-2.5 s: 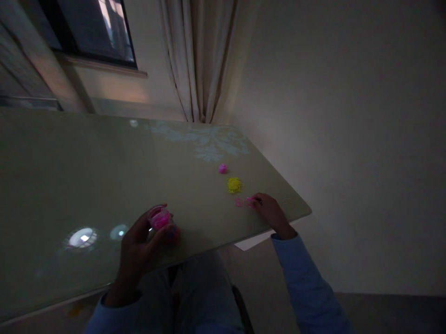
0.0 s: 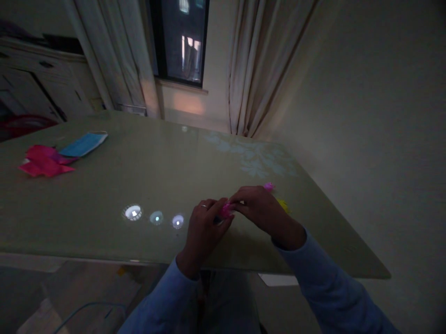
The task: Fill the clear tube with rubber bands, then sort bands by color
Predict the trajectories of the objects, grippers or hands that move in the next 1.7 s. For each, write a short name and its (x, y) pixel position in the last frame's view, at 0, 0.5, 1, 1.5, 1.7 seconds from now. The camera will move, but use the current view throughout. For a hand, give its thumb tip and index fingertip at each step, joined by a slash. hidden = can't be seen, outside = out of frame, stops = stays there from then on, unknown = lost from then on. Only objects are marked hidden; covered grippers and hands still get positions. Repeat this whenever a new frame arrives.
right hand: (228, 204)/(229, 208) (227, 202)/(225, 207) (236, 209)/(230, 207) (226, 223)/(222, 219) (228, 221)/(223, 218)

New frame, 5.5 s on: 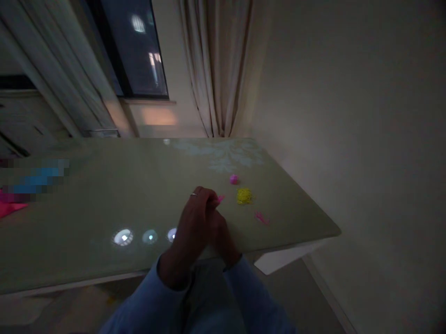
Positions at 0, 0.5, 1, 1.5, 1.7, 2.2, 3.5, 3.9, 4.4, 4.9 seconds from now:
clear plastic tube: (211, 213) (202, 213) (203, 215) (202, 215) (203, 213) (205, 214) (206, 213) (207, 211) stops
bunch of pink rubber bands: (219, 199) (196, 198) (197, 204) (195, 205) (195, 203) (200, 202) hidden hidden hidden hidden
left hand: (213, 198)/(216, 202) (193, 198)/(193, 203) (194, 200)/(195, 204) (193, 203)/(195, 209) (192, 204)/(196, 200) (198, 211)/(204, 203) (196, 212)/(201, 205) (197, 208)/(202, 200) (205, 208)/(204, 207) (206, 215)/(200, 192)

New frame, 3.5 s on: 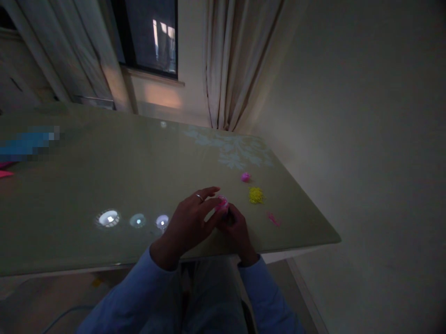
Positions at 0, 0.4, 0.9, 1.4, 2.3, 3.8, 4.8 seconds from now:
clear plastic tube: (224, 210) (225, 208) (224, 209) (227, 208) (209, 205) (211, 208) (214, 207)
bunch of pink rubber bands: (274, 220) (274, 220) (274, 220) (274, 220) (274, 220) (268, 216) (266, 206)
left hand: (222, 210)/(224, 202) (222, 205)/(225, 197) (226, 206)/(223, 204) (232, 214)/(226, 188) (214, 208)/(208, 193) (217, 210)/(211, 196) (219, 212)/(215, 198)
right hand: (213, 218)/(216, 207) (214, 217)/(218, 206) (216, 217)/(218, 206) (218, 216)/(219, 206) (282, 225)/(278, 209) (273, 222)/(267, 219) (268, 211)/(267, 211)

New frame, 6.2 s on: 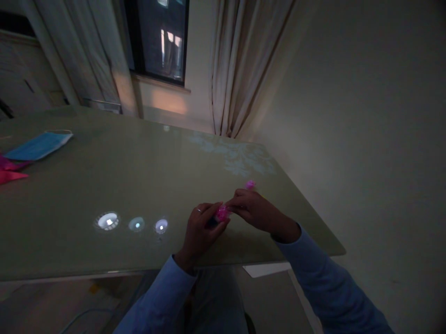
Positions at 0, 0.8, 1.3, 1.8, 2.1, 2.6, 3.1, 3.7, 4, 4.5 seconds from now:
clear plastic tube: (220, 216) (220, 215) (217, 219) (218, 216) (221, 215) (231, 222) (284, 218) (291, 215) stops
left hand: (226, 219)/(223, 204) (227, 219)/(224, 204) (228, 221)/(223, 204) (227, 221)/(223, 205) (225, 220)/(222, 205) (218, 215)/(224, 206) (245, 214)/(242, 203) (255, 206)/(256, 206) (256, 206)/(254, 208) (256, 201)/(255, 204)
right hand: (227, 209)/(224, 211) (234, 220)/(227, 213) (223, 226)/(218, 218) (231, 221)/(222, 213) (230, 233)/(229, 204) (225, 240)/(225, 220) (275, 228)/(276, 219) (284, 224)/(283, 218) (284, 224)/(282, 218) (281, 225)/(280, 219)

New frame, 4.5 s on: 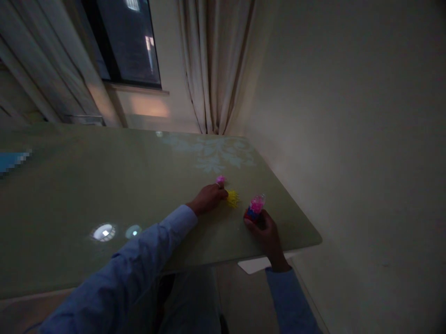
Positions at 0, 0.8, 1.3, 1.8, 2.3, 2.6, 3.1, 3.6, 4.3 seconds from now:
clear plastic tube: (256, 209) (241, 216) (182, 211) (160, 217) (163, 219) (164, 221) (165, 217) stops
bunch of yellow rubber bands: (229, 197) (219, 197) (158, 188) (144, 196) (151, 203) (152, 206) (146, 205) (142, 210) (155, 210)
left hand: (225, 197)/(225, 200) (215, 194)/(216, 196) (158, 185)/(162, 193) (139, 194)/(144, 199) (146, 203)/(151, 204) (146, 207)/(152, 209) (142, 209)/(143, 222) (133, 215)/(146, 202) (151, 218)/(158, 217)
right hand: (245, 219)/(249, 213) (234, 227)/(239, 214) (174, 227)/(183, 208) (154, 229)/(159, 210) (153, 230)/(160, 211) (154, 231)/(162, 213) (154, 230)/(163, 211) (152, 231)/(161, 211) (152, 231)/(159, 215)

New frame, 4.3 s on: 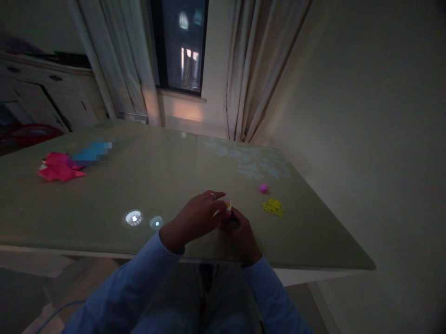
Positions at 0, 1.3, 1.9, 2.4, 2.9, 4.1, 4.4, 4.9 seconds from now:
bunch of yellow rubber bands: hidden hidden hidden hidden (265, 205) (265, 200) (265, 198) (266, 194)
left hand: (227, 212)/(229, 212) (227, 218)/(225, 207) (227, 225)/(223, 216) (226, 224)/(220, 215) (225, 221)/(218, 215) (228, 222)/(224, 213) stops
right hand: (218, 223)/(221, 210) (218, 226)/(218, 213) (269, 218)/(271, 208) (268, 215)/(263, 201) (264, 211)/(262, 204) (266, 202)/(266, 204) (265, 198)/(267, 203) (265, 194)/(267, 199)

